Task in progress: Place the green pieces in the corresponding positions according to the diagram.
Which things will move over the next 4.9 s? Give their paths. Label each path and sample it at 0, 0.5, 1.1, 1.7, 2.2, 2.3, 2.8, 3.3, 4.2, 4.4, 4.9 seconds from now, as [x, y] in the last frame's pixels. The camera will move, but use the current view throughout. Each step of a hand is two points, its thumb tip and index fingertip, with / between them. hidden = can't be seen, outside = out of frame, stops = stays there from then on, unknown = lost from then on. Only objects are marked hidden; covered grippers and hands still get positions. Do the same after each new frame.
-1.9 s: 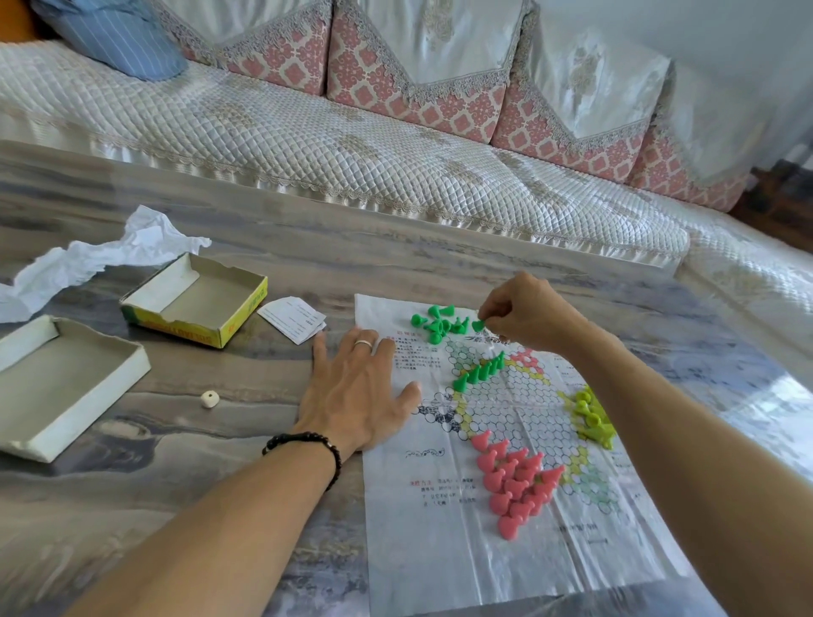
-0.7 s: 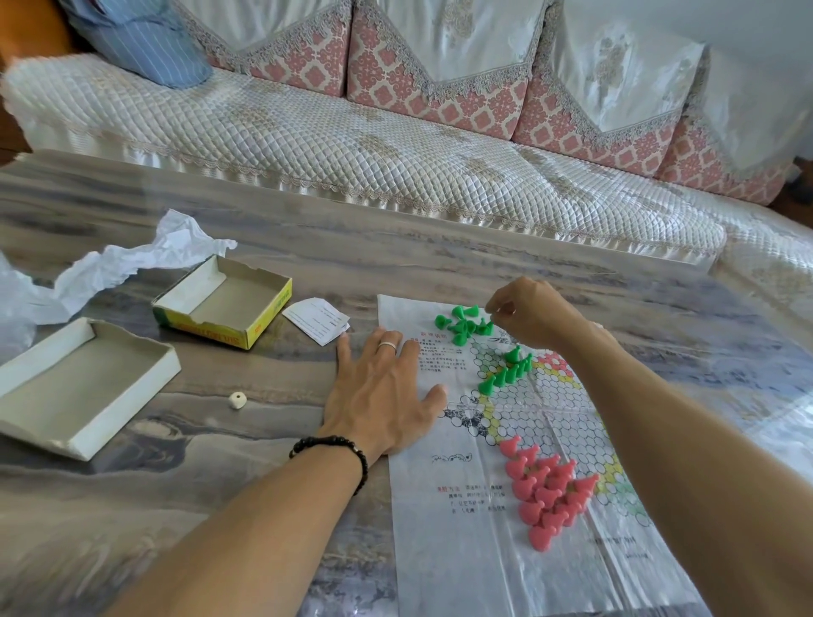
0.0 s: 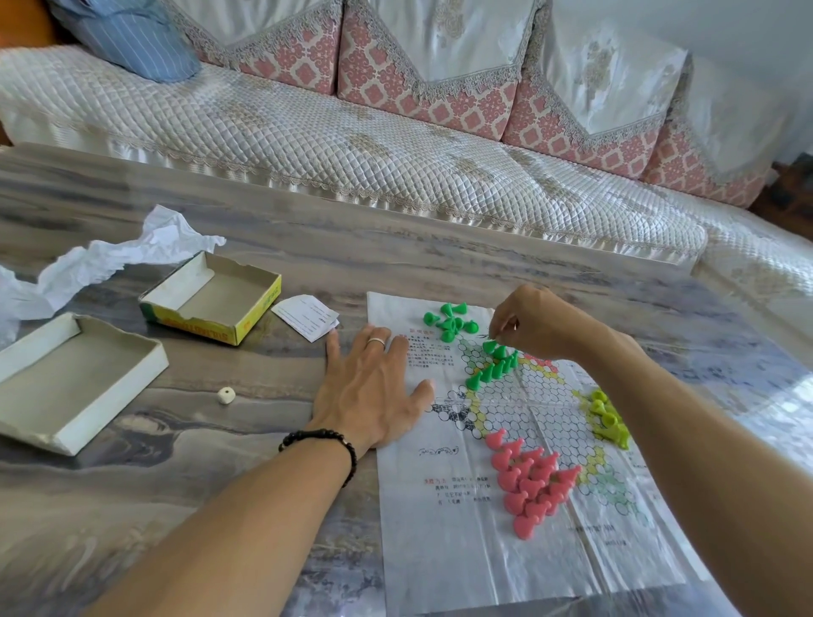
green cone piece: [471, 327] [471, 327] [472, 327] [479, 320] [486, 346] [485, 351] [480, 363] stops
green cone piece: [448, 335] [448, 335] [448, 335] [448, 335] [448, 335] [448, 335] [448, 335] [448, 335] [480, 324] [476, 339] [469, 360]
right hand: [500, 331]/[487, 334] [500, 338]/[487, 346] [466, 311]/[469, 314] [483, 311]/[480, 314] [494, 337]/[487, 339] [492, 341]/[486, 344] [484, 353]/[477, 351] [467, 308]/[452, 310] [475, 315]/[473, 316] [485, 331]/[474, 330] [469, 347]/[466, 347]

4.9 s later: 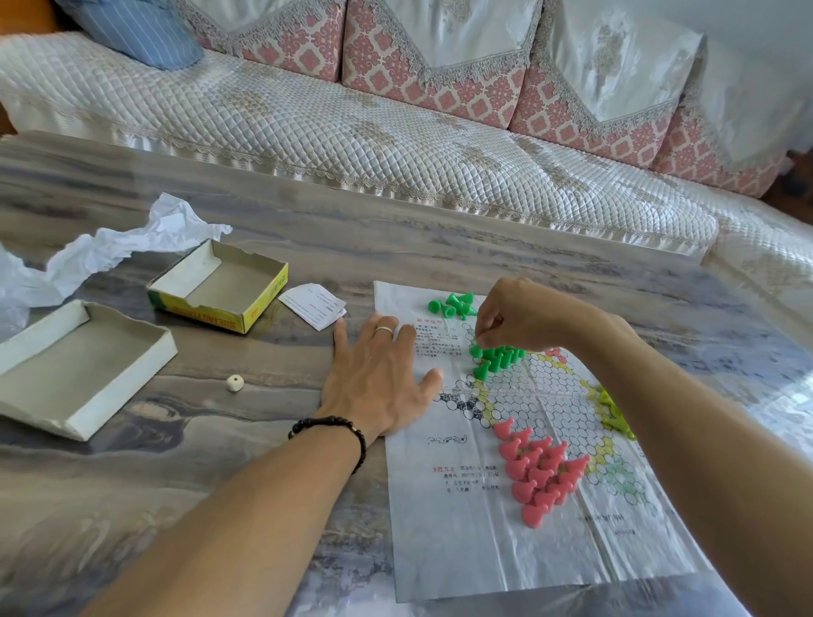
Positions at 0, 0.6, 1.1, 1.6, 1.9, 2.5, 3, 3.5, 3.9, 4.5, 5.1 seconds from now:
green cone piece: hidden [464, 308] [466, 308] [495, 308] [495, 320] [492, 336] stops
green cone piece: hidden hidden hidden hidden hidden hidden [456, 311] [452, 311] [462, 294] [472, 301] [483, 307]
right hand: [477, 336]/[474, 337] [483, 305]/[477, 316] [478, 306]/[462, 301] [500, 302]/[492, 303] [509, 308]/[499, 316] [498, 325]/[490, 326] [482, 299]/[475, 299] [446, 302]/[447, 306] [455, 285]/[460, 287] [488, 275]/[481, 282] [496, 301]/[487, 304]

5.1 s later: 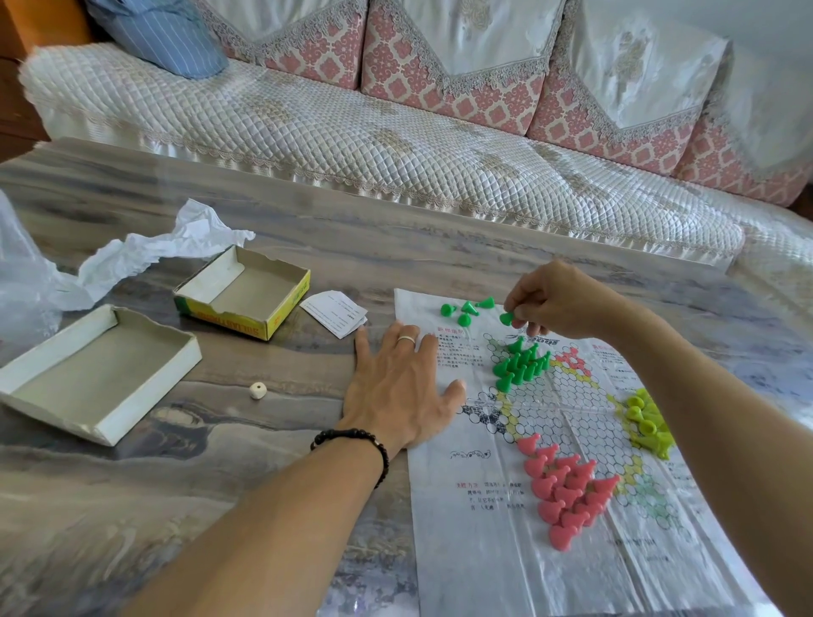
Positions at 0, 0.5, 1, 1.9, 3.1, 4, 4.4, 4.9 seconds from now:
green cone piece: [507, 318] [506, 348] stops
green cone piece: [464, 319] [464, 319] [464, 319] [472, 314] [496, 356] stops
green cone piece: [469, 308] [469, 308] [469, 308] [469, 308] [469, 308] [469, 310] [507, 307] [507, 331]
right hand: [519, 312]/[511, 315] [510, 338]/[500, 339] [506, 323]/[499, 320] [473, 302]/[465, 304] [495, 344]/[490, 342] [468, 305]/[471, 304] [518, 300]/[503, 306] [515, 319]/[506, 326]

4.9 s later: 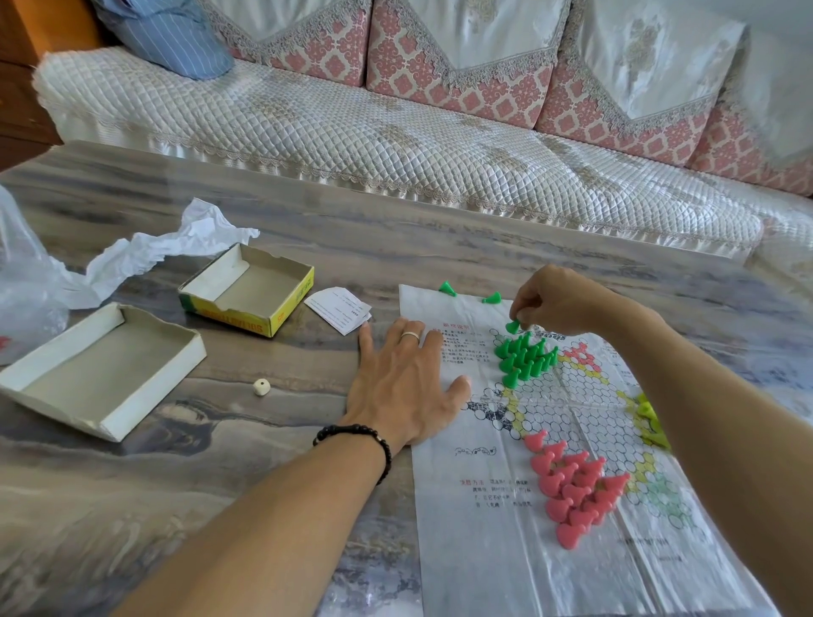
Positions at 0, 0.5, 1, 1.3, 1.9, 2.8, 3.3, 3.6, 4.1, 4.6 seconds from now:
green cone piece: [492, 299] [492, 299] [489, 297] [492, 302] [502, 315] [498, 340] [498, 340] [498, 340] [498, 340] hidden
green cone piece: [446, 289] [446, 289] [446, 289] [446, 289] [446, 289] [446, 289] [443, 282] [453, 282] [496, 319] [494, 329]
right hand: [522, 314]/[513, 322] [512, 320]/[504, 328] [498, 301]/[480, 292] [519, 281]/[500, 282] [512, 306]/[502, 306] [495, 302]/[494, 307] [446, 288]/[451, 274] [467, 283]/[462, 283] [505, 302]/[497, 309] [499, 315]/[489, 317]

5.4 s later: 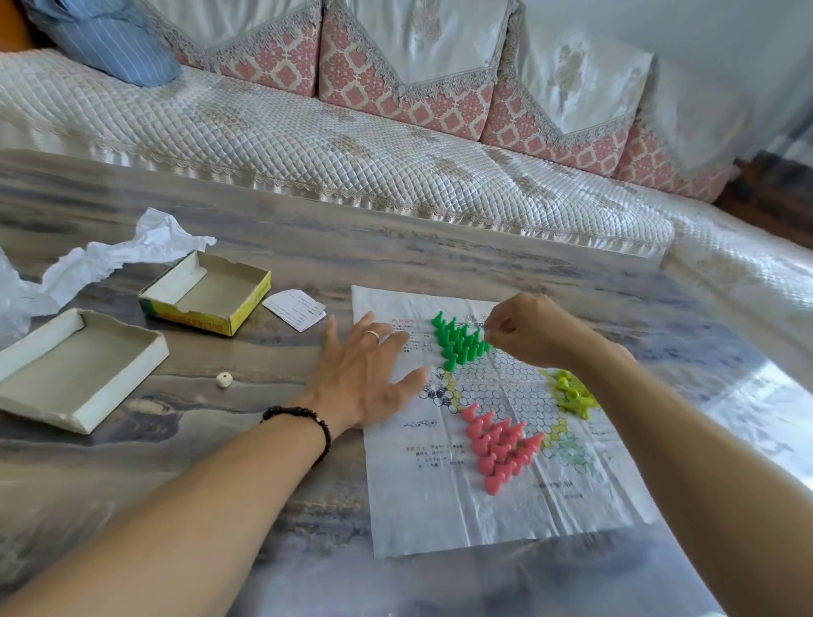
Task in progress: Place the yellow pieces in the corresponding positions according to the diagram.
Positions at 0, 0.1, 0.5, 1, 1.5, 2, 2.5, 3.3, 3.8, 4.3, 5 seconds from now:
yellow cone piece: hidden hidden hidden [585, 385] [582, 381] [553, 365] [541, 369] stops
yellow cone piece: hidden hidden hidden hidden hidden hidden hidden [556, 382] [574, 367] [572, 363] [549, 377]
left hand: [425, 366]/[404, 331] [437, 365]/[413, 332] [503, 456]/[462, 398] [510, 482]/[450, 413] [505, 481]/[451, 419] [496, 477]/[451, 421] stops
right hand: [489, 325]/[483, 330] [510, 336]/[506, 345] [630, 423]/[622, 438] [588, 407]/[574, 384] [583, 379]/[577, 382] [552, 355]/[549, 357] [539, 366]/[540, 368] [551, 384]/[555, 382] [573, 355]/[571, 369] [577, 356]/[579, 363] [561, 371]/[554, 374]

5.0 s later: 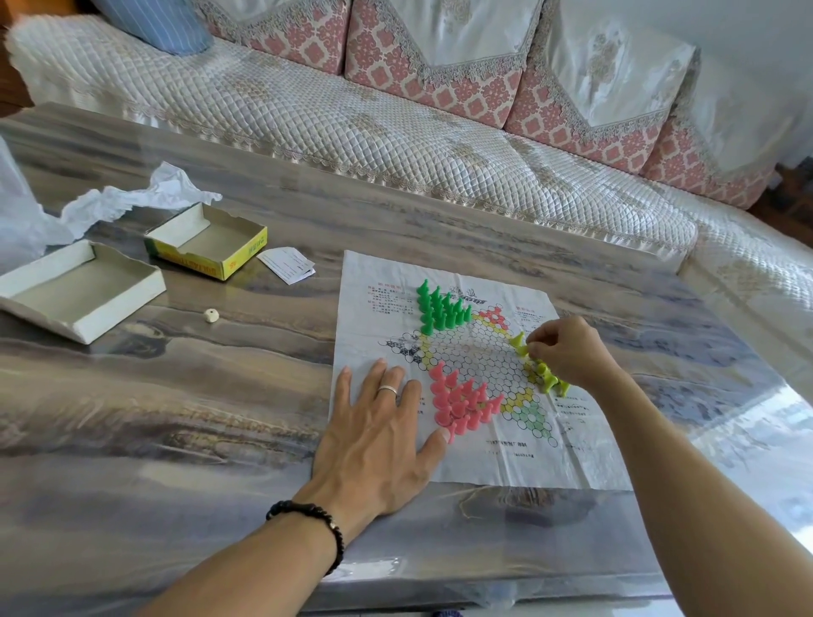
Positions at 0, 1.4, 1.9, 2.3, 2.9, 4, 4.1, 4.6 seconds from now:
yellow cone piece: hidden hidden hidden hidden [548, 378] [527, 372] stops
right hand: [535, 345]/[527, 348] [535, 345]/[543, 351] [532, 356]/[536, 362] [520, 358]/[531, 368] [558, 383]/[537, 371] [528, 367]/[525, 372] [533, 366]/[530, 366] [577, 389]/[575, 378]

